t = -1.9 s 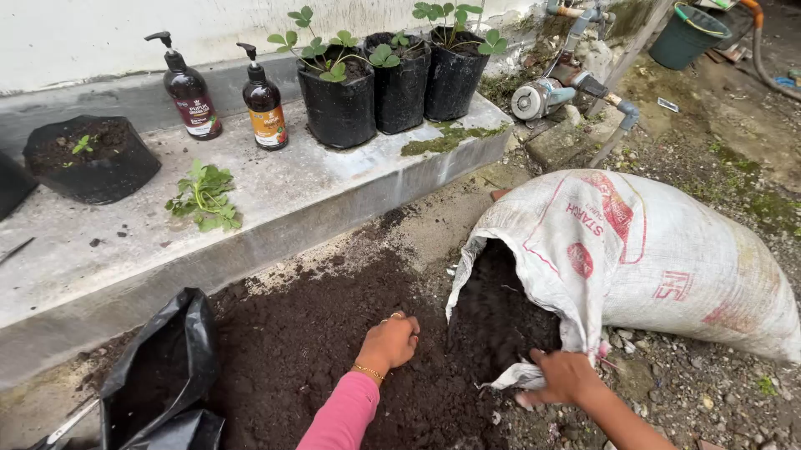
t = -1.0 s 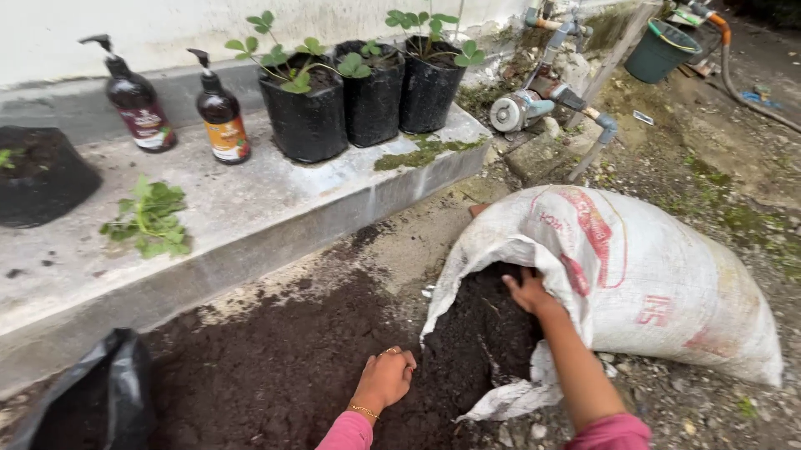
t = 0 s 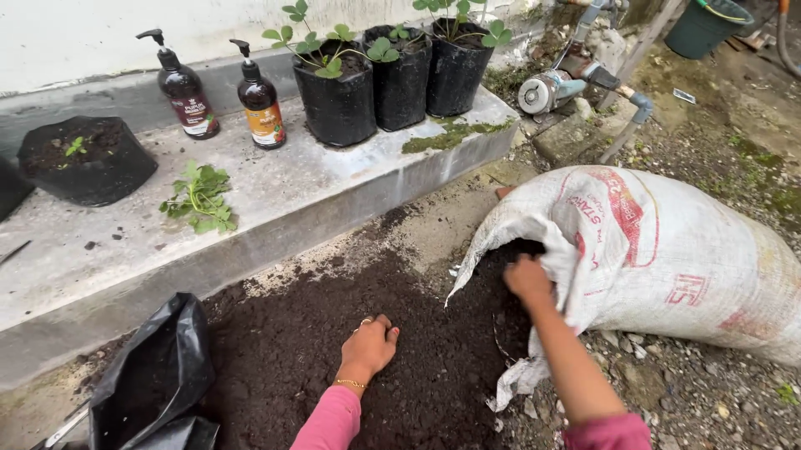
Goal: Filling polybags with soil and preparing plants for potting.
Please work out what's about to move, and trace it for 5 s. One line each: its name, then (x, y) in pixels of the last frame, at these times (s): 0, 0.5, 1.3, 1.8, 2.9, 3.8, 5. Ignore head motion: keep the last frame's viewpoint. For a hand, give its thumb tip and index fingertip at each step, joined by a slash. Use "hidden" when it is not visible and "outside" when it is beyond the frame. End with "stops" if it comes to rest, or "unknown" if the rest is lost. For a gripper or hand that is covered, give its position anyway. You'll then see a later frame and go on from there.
left hand: (396, 328)/(386, 328) (432, 333)/(437, 327) (405, 308)/(402, 313) (471, 299)/(474, 297) (434, 306)/(424, 333) (483, 309)/(475, 296) (385, 327)/(385, 327)
right hand: (511, 263)/(523, 260) (509, 293)/(519, 287) (479, 269)/(480, 269) (514, 253)/(529, 241) (437, 314)/(424, 319) (515, 291)/(529, 280) (412, 344)/(426, 337)

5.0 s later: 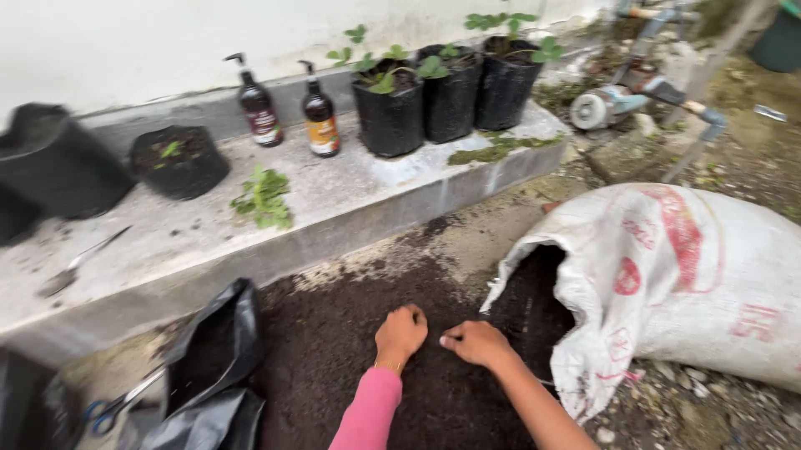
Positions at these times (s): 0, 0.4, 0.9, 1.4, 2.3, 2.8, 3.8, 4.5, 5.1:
left hand: (420, 317)/(420, 318) (353, 301)/(348, 300) (308, 310)/(303, 306) (298, 305)/(306, 302) (369, 293)/(374, 282) (302, 268)/(290, 273) (361, 267)/(376, 231) (461, 333)/(459, 335) (443, 354)/(436, 350)
right hand: (445, 337)/(460, 333) (363, 398)/(365, 384) outside (375, 427)/(375, 413) (350, 422)/(362, 416) (376, 445)/(381, 421) (334, 449)/(349, 440) (526, 300)/(537, 293) (519, 335)/(525, 347)

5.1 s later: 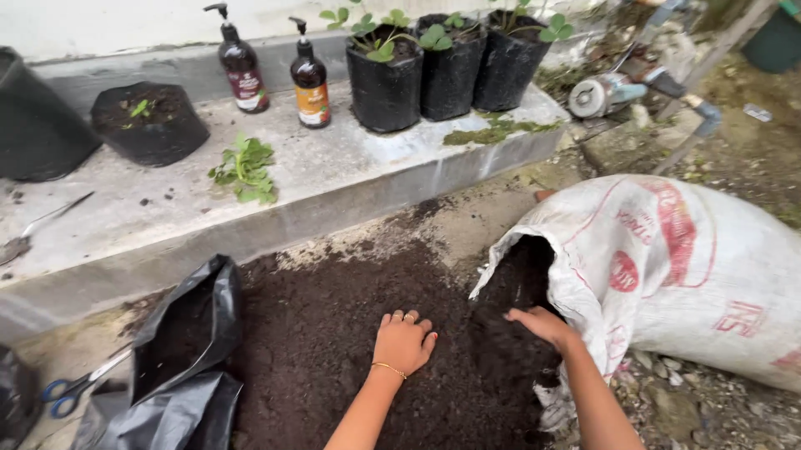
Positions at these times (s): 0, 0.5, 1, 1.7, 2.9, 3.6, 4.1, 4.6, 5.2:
black plastic polybag: (188, 329) (188, 329) (188, 329) (188, 329) (188, 329) (188, 326) (224, 332) (241, 367) (213, 425)
left hand: (432, 335)/(424, 331) (357, 332)/(327, 317) (391, 303)/(358, 283) (342, 305)/(313, 301) (343, 381)/(333, 325) (149, 340)/(103, 316) (115, 329)/(114, 314) (136, 426)/(170, 387) (110, 426)/(155, 415)
right hand: (508, 315)/(512, 327) (447, 303)/(458, 306) (414, 313)/(417, 301) (365, 302)/(375, 279) (380, 379)/(368, 344) (215, 370)/(200, 347) (263, 350)/(276, 325) (275, 413)/(286, 349) (261, 447)/(248, 431)

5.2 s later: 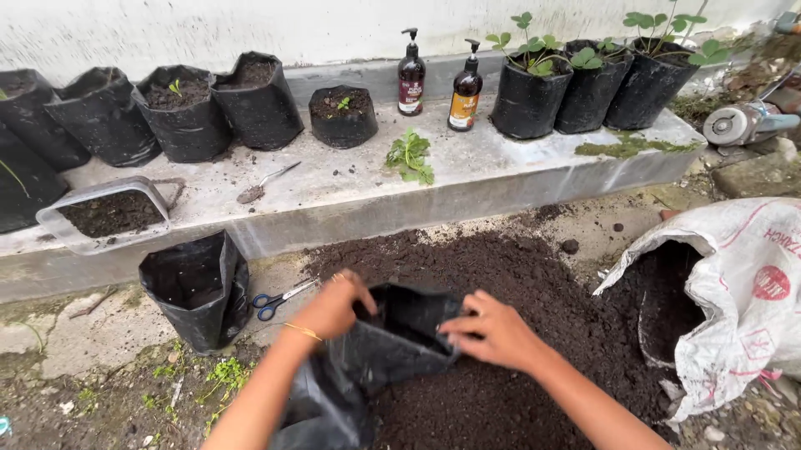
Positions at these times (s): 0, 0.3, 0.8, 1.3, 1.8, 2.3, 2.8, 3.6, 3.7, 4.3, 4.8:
black plastic polybag: (403, 331) (418, 355) (415, 358) (412, 352) (398, 360) (370, 352) (367, 349) (389, 400) (386, 394) (373, 396) (363, 398)
dark potting soil: (507, 319) (507, 319) (507, 319) (510, 329) (497, 330) (485, 331) (493, 334) (493, 334) (496, 337) (483, 337) (493, 330)
left hand: (345, 310)/(374, 310) (384, 358)/(387, 309) (379, 390)/(389, 313) (379, 352)/(390, 308) (356, 350)/(376, 304) (320, 334)/(334, 294) (344, 341)/(344, 330) (361, 394)/(357, 386) (355, 366)/(340, 343) (312, 371)/(327, 350) (301, 370)/(319, 364)
right hand: (454, 343)/(443, 331) (471, 353)/(454, 351) (483, 364)/(466, 292) (509, 319)/(514, 299) (393, 332)/(391, 316) (423, 315)/(415, 302) (407, 335)/(406, 327) (463, 394)/(437, 348) (465, 368)/(447, 335) (358, 412)/(333, 387) (357, 409)/(350, 403)

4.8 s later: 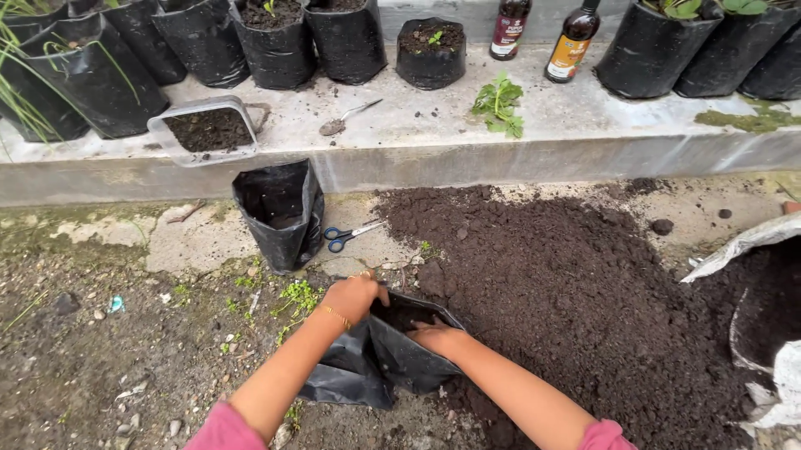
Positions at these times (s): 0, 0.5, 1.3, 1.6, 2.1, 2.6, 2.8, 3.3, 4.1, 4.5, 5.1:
black plastic polybag: (413, 342) (406, 332) (396, 337) (400, 375) (412, 359) (400, 352) (409, 348) (409, 348) (409, 348) (409, 348) (417, 366)
dark potting soil: (557, 300) (557, 300) (557, 300) (557, 300) (557, 300) (557, 300) (557, 300) (550, 290) (507, 284) (447, 339) (563, 336)
left hand: (366, 306)/(383, 303) (368, 350)/(367, 347) (332, 341)/(344, 336) (381, 338)/(358, 318) (424, 336)/(398, 327) (474, 403)/(453, 378) (539, 380)/(518, 349) (499, 278)/(494, 266) (470, 263)/(458, 251) (403, 326)/(386, 321) (398, 317)/(386, 310)
right hand: (410, 351)/(402, 344) (469, 314)/(442, 315) (448, 341)/(447, 335) (431, 343)/(449, 318) (447, 311)/(448, 283) (498, 329)/(491, 284) (509, 312)/(503, 281) (570, 262)/(566, 253) (524, 257)/(498, 251) (464, 303)/(445, 304) (460, 404)/(419, 349)

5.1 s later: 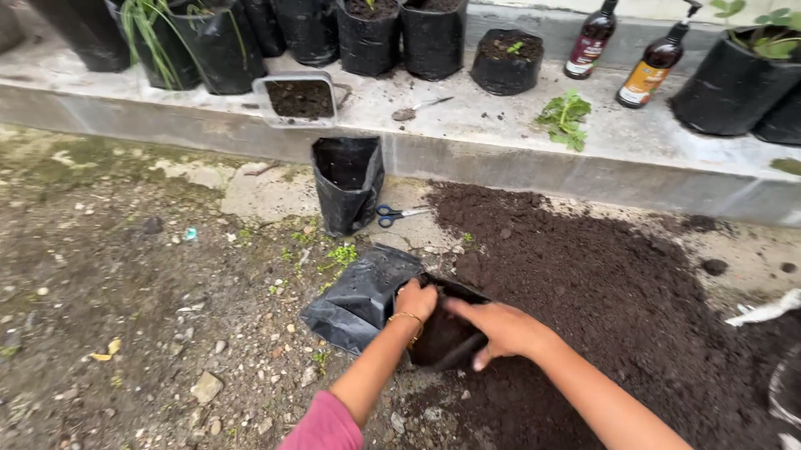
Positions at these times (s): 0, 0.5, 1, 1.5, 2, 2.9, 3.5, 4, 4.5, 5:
black plastic polybag: (443, 328) (436, 323) (436, 323) (436, 323) (436, 323) (429, 333) (398, 335) (392, 355) (405, 337) (410, 333)
dark potting soil: (588, 312) (588, 312) (595, 332) (599, 336) (440, 323) (574, 329) stops
left hand: (432, 286)/(421, 281) (510, 334)/(503, 301) (555, 327)/(552, 314) (578, 316)/(575, 303) (421, 292)/(431, 296) (414, 394)/(411, 374) (362, 381)/(372, 378) (349, 387)/(358, 382) (376, 333)/(385, 335) (383, 309)/(384, 311)
right hand: (478, 362)/(449, 307) (532, 296)/(526, 285) (621, 364)/(635, 346) (619, 330)/(594, 317) (460, 294)/(451, 290) (441, 329)/(443, 308) (411, 371)/(399, 372) (410, 344)/(406, 324) (454, 376)/(455, 351) (459, 273)/(451, 259)

